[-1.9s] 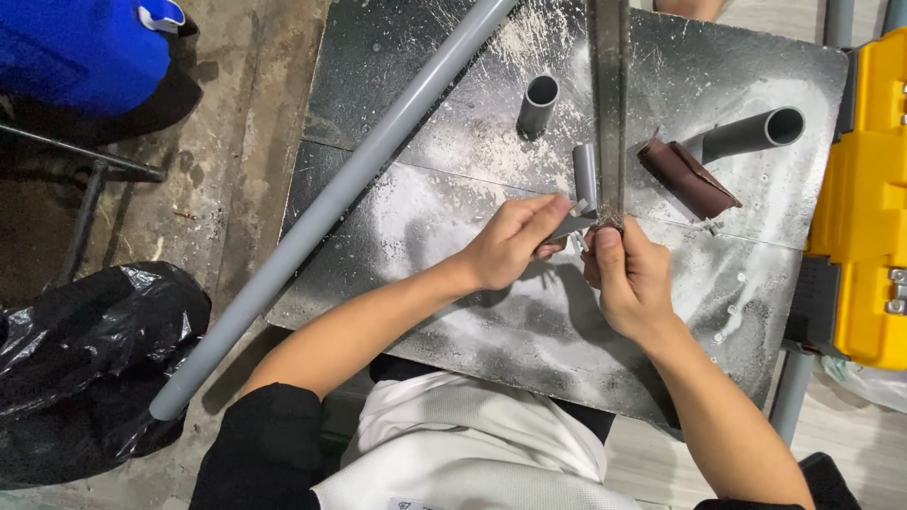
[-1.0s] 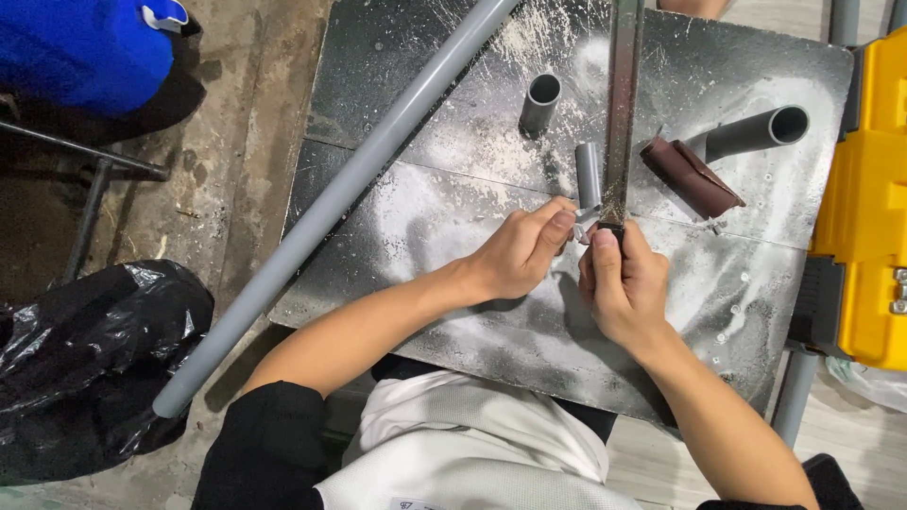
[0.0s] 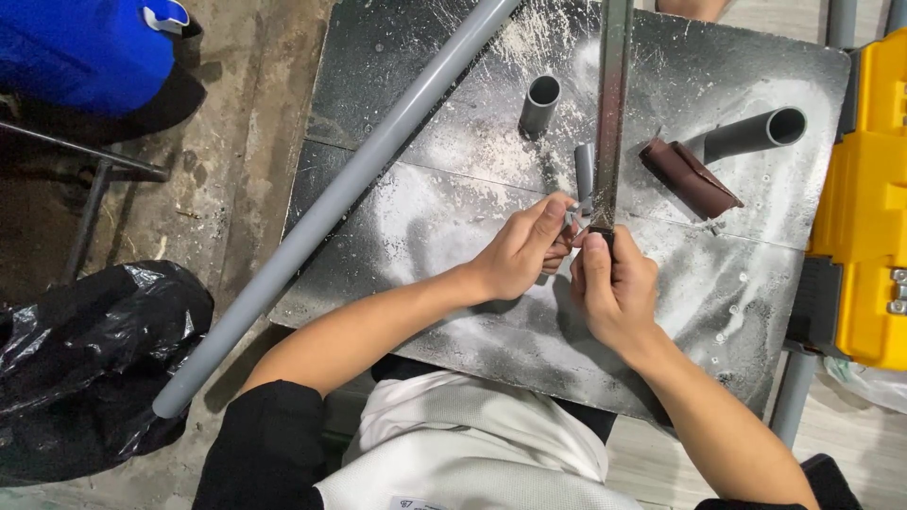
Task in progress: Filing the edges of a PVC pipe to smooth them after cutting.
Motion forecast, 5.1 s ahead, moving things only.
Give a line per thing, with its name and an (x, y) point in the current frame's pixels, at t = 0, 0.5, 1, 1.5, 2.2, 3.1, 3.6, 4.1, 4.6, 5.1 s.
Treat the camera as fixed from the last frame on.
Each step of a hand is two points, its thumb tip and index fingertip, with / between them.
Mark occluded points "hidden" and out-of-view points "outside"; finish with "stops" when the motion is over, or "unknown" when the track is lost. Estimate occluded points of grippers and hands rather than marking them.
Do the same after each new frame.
long metal file with black handle: (609, 127) (619, 127) (610, 127) (610, 127) (608, 129) (605, 114) (598, 122) (600, 119) (634, 105) (582, 123)
small flat gray PVC strip: (572, 214) (573, 213) (570, 214) (573, 214) (573, 214) (576, 195) (567, 195) (570, 198) (548, 197) (551, 195)
left hand: (555, 193)/(576, 233) (554, 197)/(577, 234) (555, 194)/(578, 230) (557, 196)/(580, 232) (559, 202)/(576, 241) (560, 182)/(575, 218) (552, 173)/(570, 215) (555, 181)/(566, 219) (533, 162)/(558, 211) (538, 162)/(557, 215)
right hand: (597, 234)/(569, 245) (604, 235)/(573, 245) (599, 236)/(572, 247) (597, 237)/(568, 248) (590, 236)/(567, 247) (603, 211)/(580, 215) (597, 213)/(576, 215) (586, 209)/(574, 220) (616, 212)/(605, 198) (584, 231)/(573, 220)

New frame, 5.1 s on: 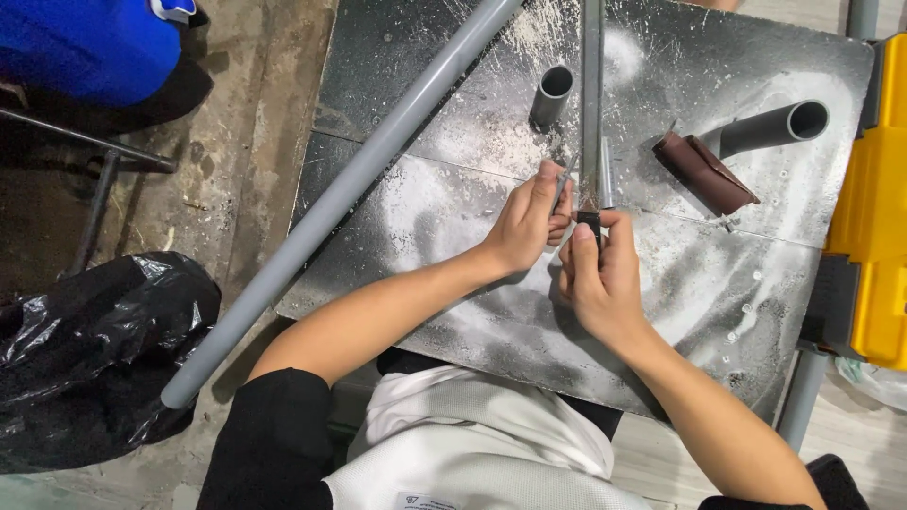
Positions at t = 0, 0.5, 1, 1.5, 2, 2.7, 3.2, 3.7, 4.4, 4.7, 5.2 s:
long metal file with black handle: (591, 119) (591, 118) (575, 118) (583, 118) (584, 118) (584, 116) (587, 119) (593, 118) (576, 122) (574, 123) (566, 126)
small flat gray PVC strip: (558, 191) (559, 190) (546, 199) (552, 191) (554, 190) (554, 176) (557, 186) (547, 184) (545, 183) (545, 183) (543, 176)
left hand: (546, 158)/(564, 212) (542, 162)/(570, 210) (548, 159)/(563, 199) (540, 149)/(562, 201) (543, 155)/(557, 203) (542, 145)/(560, 197) (547, 149)/(557, 206) (546, 139)/(556, 190) (538, 143)/(554, 188) (537, 142)/(556, 188) (529, 139)/(551, 184)
right hand: (592, 228)/(581, 217) (589, 228)/(578, 219) (581, 226)/(577, 222) (575, 226)/(568, 233) (570, 220)/(560, 241) (570, 222)/(560, 245) (571, 225)/(559, 240) (576, 221)/(563, 243) (568, 226)/(558, 244) (566, 228)/(558, 245) (557, 233)/(548, 245)

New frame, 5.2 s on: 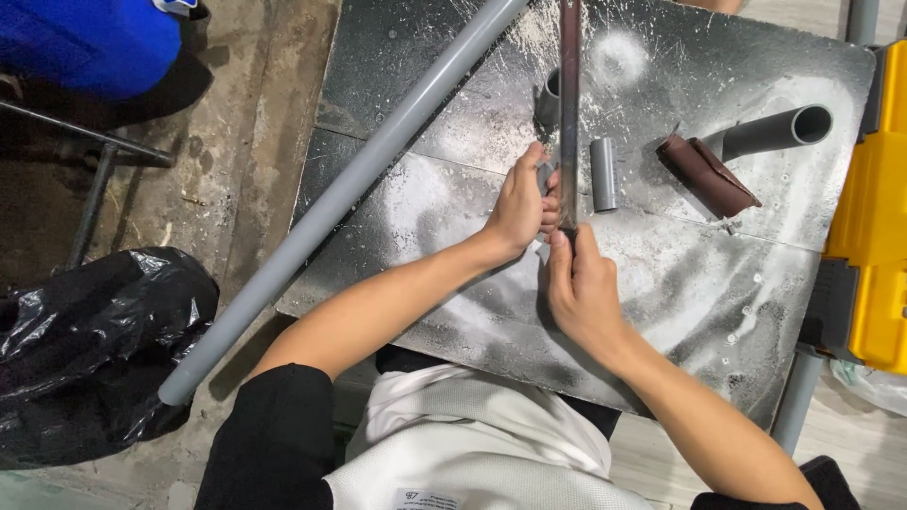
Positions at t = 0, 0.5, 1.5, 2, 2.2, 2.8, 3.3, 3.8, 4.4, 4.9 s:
long metal file with black handle: (570, 127) (571, 126) (552, 142) (611, 110) (686, 100) (661, 110) (661, 117) (681, 109) (642, 128) (601, 137)
small flat gray PVC strip: (544, 177) (546, 177) (542, 155) (555, 177) (573, 155) (577, 177) (589, 189) (586, 193) (578, 233) (573, 221)
left hand: (531, 140)/(553, 185) (533, 137)/(554, 184) (533, 133)/(564, 160) (544, 138)/(573, 185) (568, 158)/(574, 172) (587, 178)/(585, 178) (586, 193)/(597, 181) (589, 213)/(589, 176) (575, 230)/(570, 215) (577, 250)/(572, 207)
right hand: (558, 233)/(549, 246) (556, 231)/(554, 250) (549, 240)/(540, 247) (588, 221)/(573, 229) (640, 209)/(611, 206) (631, 213)/(607, 212) (630, 217)/(604, 216) (651, 211)/(624, 208) (644, 230)/(604, 244) (609, 235)/(585, 251)

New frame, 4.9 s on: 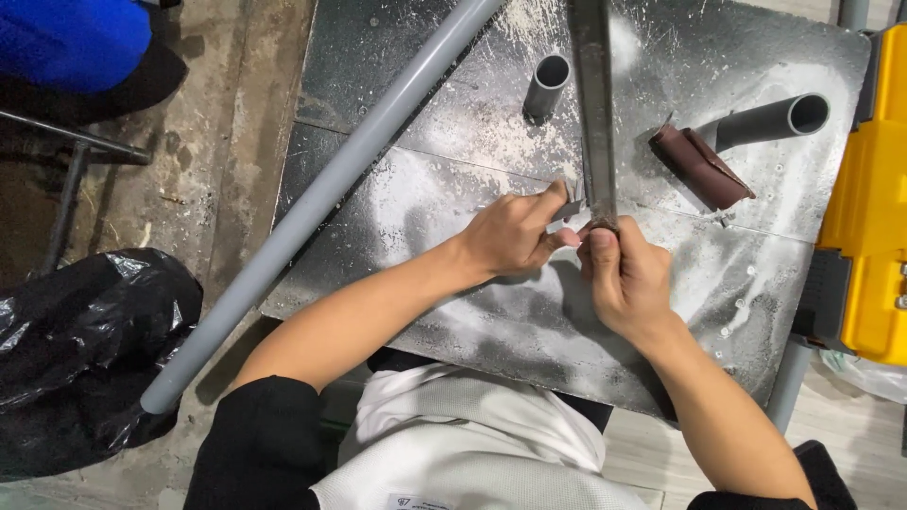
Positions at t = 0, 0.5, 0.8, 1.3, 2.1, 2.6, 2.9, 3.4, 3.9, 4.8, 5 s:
long metal file with black handle: (597, 122) (612, 116) (608, 115) (608, 114) (608, 115) (616, 117) (618, 119) (616, 116) (608, 111) (744, 96) (713, 96)
small flat gray PVC strip: (567, 211) (568, 211) (570, 210) (570, 211) (571, 210) (568, 219) (565, 218) (563, 210) (560, 205) (565, 172) (580, 167)
left hand: (572, 241)/(565, 195) (574, 244)/(566, 209) (576, 243)/(564, 207) (580, 242)/(564, 202) (582, 242)/(564, 199) (582, 232)/(567, 204) (582, 224)/(565, 218) (574, 214)/(567, 235) (577, 199)/(562, 246) (576, 182)/(580, 179) (578, 179)/(568, 182)
right hand: (605, 227)/(580, 243) (597, 226)/(576, 240) (594, 226)/(573, 243) (591, 229)/(574, 246) (590, 229)/(573, 243) (588, 229)/(568, 246) (582, 232)/(566, 249) (574, 232)/(566, 245) (585, 224)/(569, 240) (685, 212)/(634, 190) (676, 209)/(620, 198)

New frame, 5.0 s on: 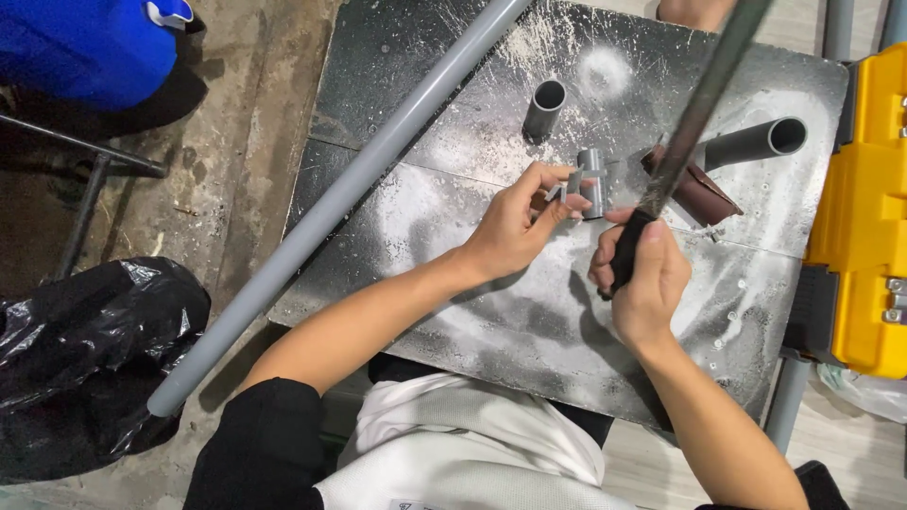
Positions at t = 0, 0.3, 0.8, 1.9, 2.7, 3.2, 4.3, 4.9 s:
long metal file with black handle: (692, 122) (629, 127) (611, 131) (600, 135) (598, 126) (603, 120) (593, 124) (596, 125)
small flat gray PVC strip: (572, 186) (570, 204) (581, 211) (569, 206) (568, 198) (566, 196) (554, 204) (564, 201)
left hand: (571, 196)/(562, 199) (574, 211)/(575, 198) (563, 211)/(598, 198) (550, 196)/(577, 219) (555, 195)/(575, 217) (558, 188)/(570, 223) (543, 172)/(566, 213) (548, 185)/(577, 213)
right hand: (662, 224)/(610, 215) (614, 234)/(578, 235) (608, 233)/(573, 262) (602, 240)/(566, 254) (596, 231)/(564, 245) (597, 230)/(563, 246) (581, 234)/(555, 246) (581, 232)/(556, 250)

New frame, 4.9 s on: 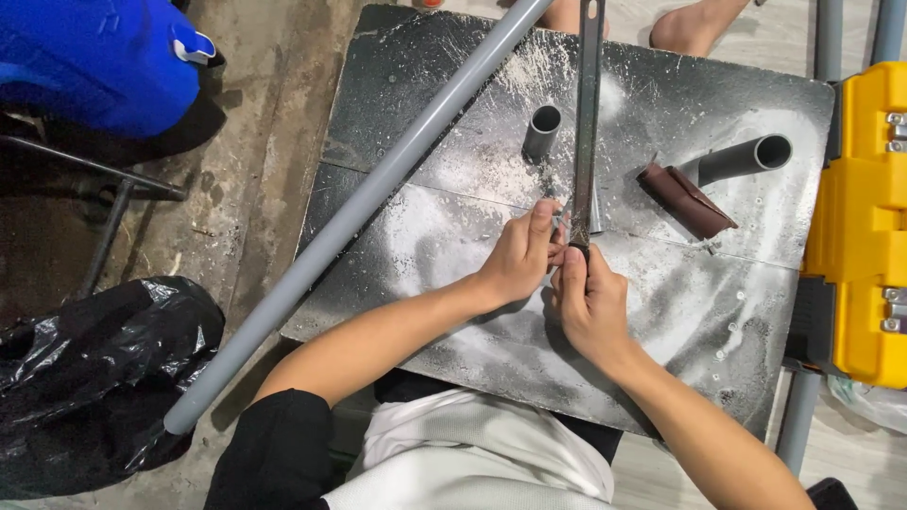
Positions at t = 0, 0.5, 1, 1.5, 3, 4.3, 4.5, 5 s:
long metal file with black handle: (585, 150) (589, 150) (587, 147) (581, 150) (555, 170) (565, 154) (556, 159) (548, 156)
small flat gray PVC strip: (558, 220) (559, 216) (558, 214) (548, 219) (534, 201) (541, 204) (534, 197) (529, 182)
left hand: (543, 205)/(572, 231) (541, 204)/(564, 237) (543, 202)/(567, 232) (533, 199)/(562, 237) (515, 177)/(548, 212) (526, 181)/(554, 223) (516, 172)/(547, 214) (510, 156)/(543, 205)
right hand: (576, 249)/(553, 266) (569, 251)/(547, 274) (572, 250)/(548, 270) (571, 253)/(548, 270) (553, 267)/(533, 287) (558, 256)/(538, 275) (554, 254)/(537, 273) (549, 249)/(532, 270)

